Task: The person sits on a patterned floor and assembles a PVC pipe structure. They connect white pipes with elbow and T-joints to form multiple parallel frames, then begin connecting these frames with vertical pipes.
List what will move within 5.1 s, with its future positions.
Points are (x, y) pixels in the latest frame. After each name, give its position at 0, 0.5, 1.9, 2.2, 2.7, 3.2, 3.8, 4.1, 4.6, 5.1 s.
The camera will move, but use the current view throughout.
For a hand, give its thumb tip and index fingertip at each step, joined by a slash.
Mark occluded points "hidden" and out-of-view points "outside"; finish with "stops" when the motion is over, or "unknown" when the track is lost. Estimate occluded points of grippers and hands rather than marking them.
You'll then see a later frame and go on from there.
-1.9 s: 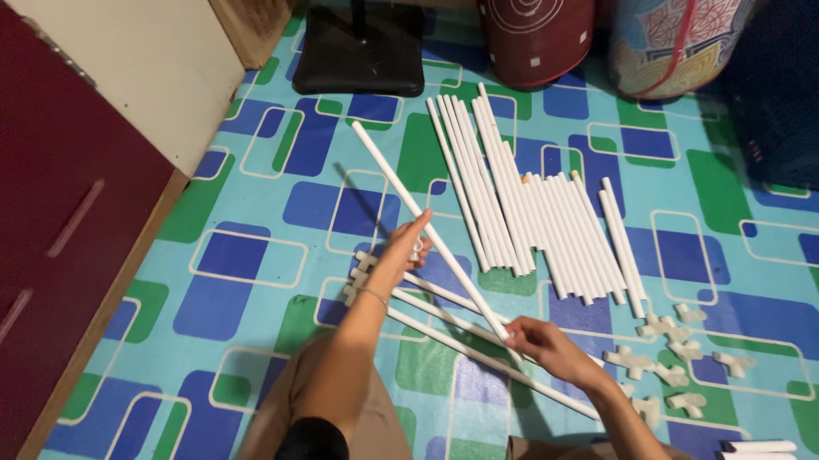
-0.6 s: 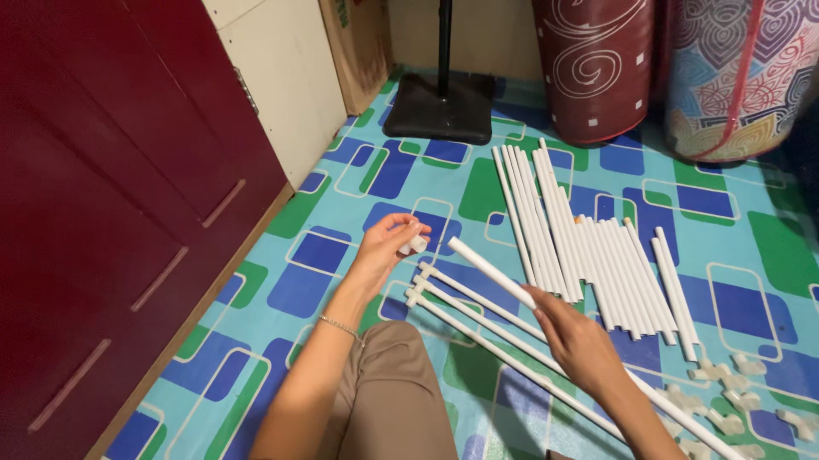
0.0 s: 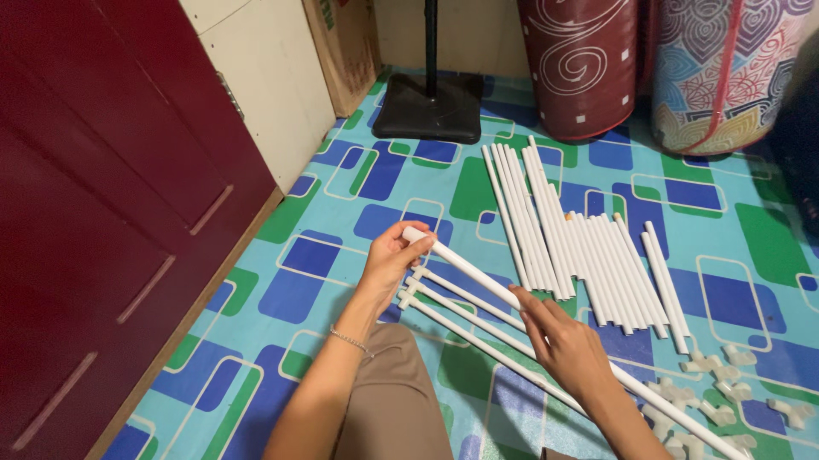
long white pipe: (563, 339) (563, 343) (526, 356) (536, 346) (538, 319) (541, 325) (533, 300) (526, 298) (528, 284) (519, 279)
long white pipe with end joint: (512, 321) (512, 321) (512, 321) (512, 321) (512, 321) (512, 321) (512, 321) (512, 321) (524, 304) (522, 301)
long white pipe with end joint: (514, 344) (514, 344) (514, 344) (514, 344) (514, 344) (514, 344) (514, 344) (514, 344) (517, 327) (513, 322)
long white pipe with end joint: (514, 367) (514, 367) (514, 367) (514, 367) (514, 367) (514, 367) (514, 367) (514, 367) (509, 352) (501, 342)
white plastic pipe joint: (409, 235) (412, 236) (418, 246) (421, 248) (398, 253) (417, 258) (426, 258) (419, 258) (437, 241) (432, 235)
left hand: (430, 239)/(428, 226) (417, 230)/(428, 224) (416, 224)/(426, 238) (415, 223)/(429, 237) (386, 228)/(401, 234) (414, 240)/(420, 245) (426, 243)/(425, 243) (424, 256)/(424, 246) (519, 322)/(517, 286) (517, 323)/(521, 291)
right hand: (523, 318)/(513, 287) (520, 324)/(513, 292) (509, 340)/(503, 361) (515, 326)/(513, 355) (555, 336)/(566, 328) (547, 335)/(564, 347) (543, 310)/(547, 305) (536, 310)/(538, 298) (530, 331)/(547, 298) (526, 330)/(543, 304)

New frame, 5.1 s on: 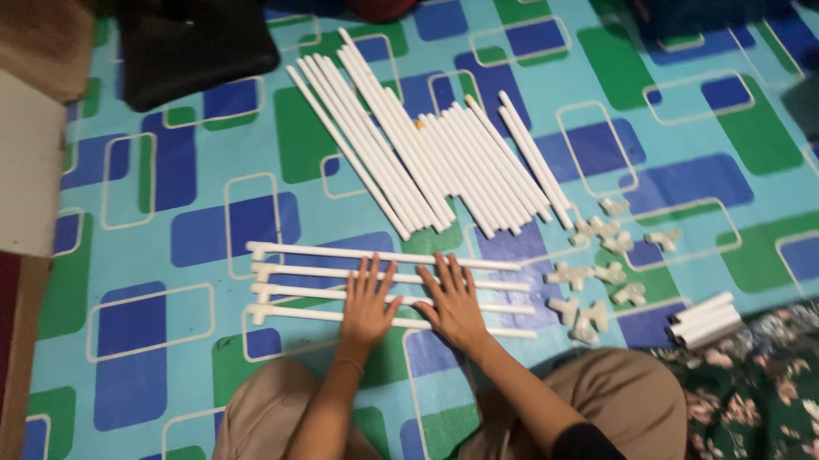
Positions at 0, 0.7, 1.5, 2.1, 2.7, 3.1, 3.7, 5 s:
long white pipe: (385, 256) (367, 266) stops
long white pipe with end joint: (399, 277) (381, 288) stops
long white pipe with end joint: (399, 299) (385, 308) stops
white plastic pipe joint: (257, 249) (241, 256) stops
white plastic pipe joint: (567, 275) (567, 275) (561, 276) (552, 262) (554, 271) (552, 273) (551, 256) hidden
white plastic pipe joint: (609, 273) hidden hidden hidden hidden (609, 280) (546, 311) (551, 329)
white plastic pipe joint: (630, 295) (630, 295) (630, 295) (630, 295) (630, 295) (630, 295) (630, 295) (613, 301)
left hand: (403, 298)/(394, 262) (392, 299)/(383, 264) (487, 281)/(490, 254) (489, 274)/(494, 261) (562, 257)/(574, 248) (546, 266)/(573, 251) (498, 269)/(563, 241) (533, 285)/(601, 274)
right hand: (416, 304)/(421, 267) (574, 276)/(575, 259) (575, 289)/(577, 273) (569, 278)/(582, 261) (583, 292)/(589, 268) (624, 296)/(624, 274) (584, 353)/(595, 326) (645, 326)/(661, 300)

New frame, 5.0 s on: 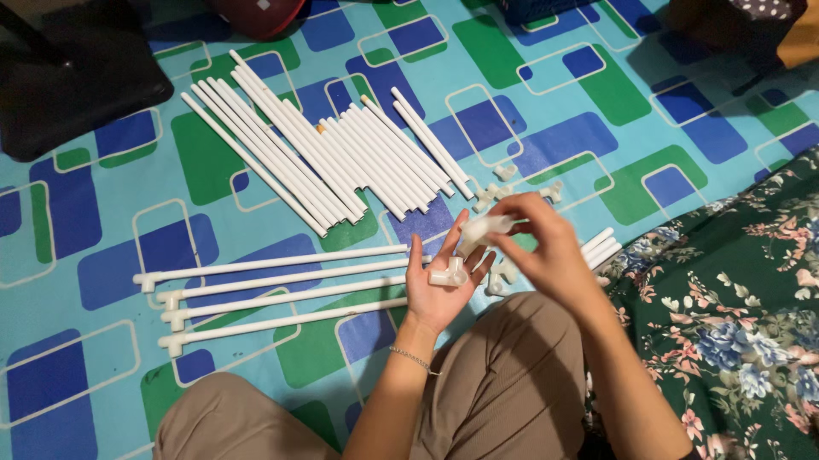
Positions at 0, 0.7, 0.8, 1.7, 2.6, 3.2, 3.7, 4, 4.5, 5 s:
long white pipe with end joint: (302, 318) (302, 318) (302, 318) (302, 318) (302, 318) (302, 318) (302, 318) (302, 318) (302, 318) (310, 303)
white plastic pipe joint: hidden (445, 240) (446, 238) (400, 235) (333, 287) (354, 297) (397, 295) (372, 305) (331, 324) (344, 313)
white plastic pipe joint: (448, 273) (444, 276) (445, 274) (412, 274) (352, 335) (382, 359) (414, 336) (386, 339) (342, 348) (350, 329)
white plastic pipe joint: (481, 231) (471, 238) (472, 237) (433, 235) (372, 284) (376, 289) (412, 287) (388, 292) (347, 312) (355, 304)
white plastic pipe joint: hidden hidden hidden (496, 239) (367, 323) (380, 334) (427, 312) (407, 316) (360, 326) (367, 308)
left hand: (410, 231)/(466, 210) (422, 236)/(456, 208) (422, 233)/(456, 206) (387, 237)/(411, 202) (316, 295)/(339, 240) (341, 311)/(350, 262) (361, 299)/(393, 264) (331, 311)/(364, 271) (311, 327)/(324, 295) (332, 313)/(339, 291)
right hand: (492, 239)/(499, 214) (514, 211)/(518, 193) (501, 242)/(500, 221) (505, 248)/(499, 228) (400, 314)/(412, 273) (439, 282)/(397, 256) (469, 275)/(431, 261) (444, 277)/(408, 268) (394, 287)/(360, 290) (395, 283)/(375, 283)

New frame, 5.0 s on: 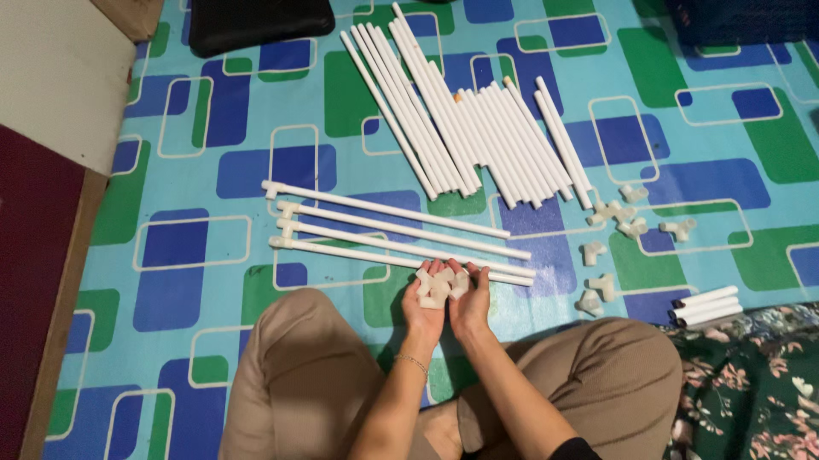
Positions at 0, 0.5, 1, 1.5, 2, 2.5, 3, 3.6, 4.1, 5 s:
long white pipe with end joint: (401, 262) (395, 250) (391, 246) (391, 246) (391, 246) (391, 246) (394, 249) (416, 268) (399, 300) (286, 286)
white plastic pipe joint: (429, 282) (423, 263) (446, 286) hidden hidden hidden hidden hidden hidden (444, 315)
white plastic pipe joint: (431, 299) (425, 281) (452, 304) (440, 337) stops
white plastic pipe joint: (443, 277) (438, 257) (460, 283) (463, 284) hidden hidden hidden hidden hidden (464, 309)
white plastic pipe joint: (458, 284) (455, 265) (475, 289) (488, 287) (508, 265) (551, 254) (564, 246) (580, 272) (590, 293) (569, 306)
left hand: (417, 279)/(428, 261) (411, 261)/(424, 241) (434, 274)/(446, 263) (458, 286)/(453, 261) (501, 257)/(502, 251) (521, 250)/(516, 246) (490, 256)/(495, 251) (517, 283)/(517, 266) (517, 301)/(518, 276) (486, 310)/(494, 282)
right hand: (488, 271)/(467, 264) (465, 246)/(457, 243) (484, 277)/(486, 268) (498, 278)/(498, 268) (522, 262)/(514, 251) (554, 257)/(553, 244) (571, 246)/(564, 238) (589, 285)/(584, 258) (601, 316)/(606, 276) (584, 325)/(553, 284)

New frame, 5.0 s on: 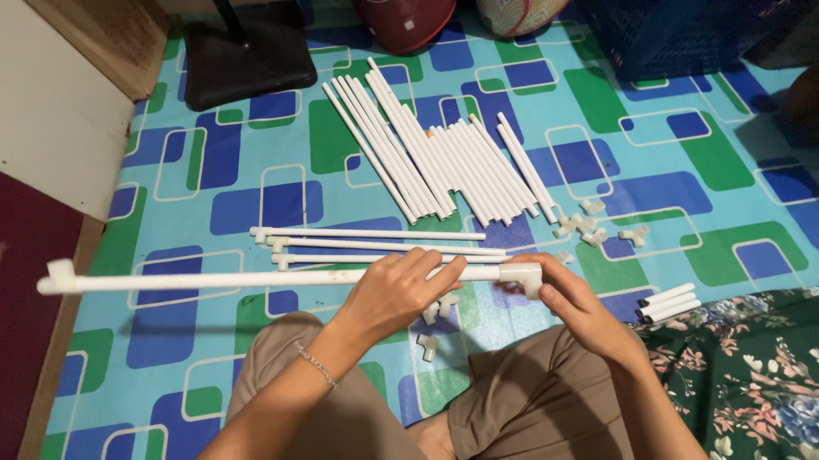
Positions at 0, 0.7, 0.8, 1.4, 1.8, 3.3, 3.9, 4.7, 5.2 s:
long white pipe with end joint: (275, 279) (287, 259) (294, 261) (310, 292) (316, 303) (425, 210) (410, 229) (484, 218) (434, 253)
white plastic pipe joint: (522, 276) (535, 281) (541, 277) (540, 267) (536, 261) (618, 211) (601, 210) (705, 107) (545, 143)
left hand: (452, 284)/(456, 258) (451, 280)/(459, 254) (455, 281)/(460, 253) (447, 272)/(474, 246) (445, 279)/(481, 250) (296, 182)/(264, 148) (238, 239)/(245, 242) (372, 276)/(384, 291) (418, 251)/(428, 240)
right hand: (535, 288)/(509, 261) (536, 287)/(528, 274) (547, 269)/(529, 272) (568, 231)/(538, 260) (564, 230)/(538, 256) (619, 209)/(613, 211) (628, 193)/(591, 194) (758, 51)/(676, 92) (574, 103)/(543, 130)

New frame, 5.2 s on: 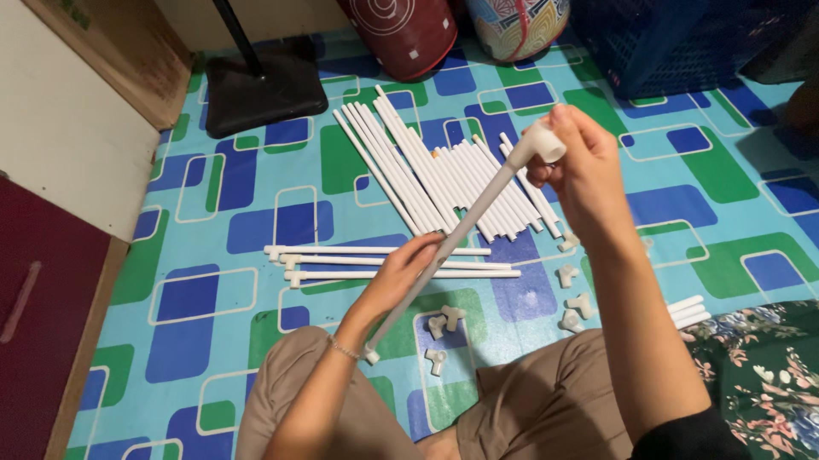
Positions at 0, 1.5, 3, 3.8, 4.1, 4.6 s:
long white pipe with end joint: (402, 275) (402, 275) (389, 270) (355, 206) (347, 208) (340, 223)
long white pipe with end joint: (442, 253) (308, 274) (326, 287) stops
white plastic pipe joint: (453, 317) (453, 317) (522, 251) (576, 209) (576, 210) (574, 218)
white plastic pipe joint: (537, 144) (474, 272) hidden (453, 274) stops
left hand: (428, 255)/(437, 246) (428, 279)/(415, 268) (476, 269)/(482, 263) (475, 219)/(505, 186) (476, 222)/(511, 190) (475, 229)/(512, 196)
right hand: (563, 109)/(536, 134) (494, 259)/(473, 270) (531, 251)/(524, 244) (577, 213)/(582, 195) (576, 217)/(581, 195) (575, 227)/(575, 206)

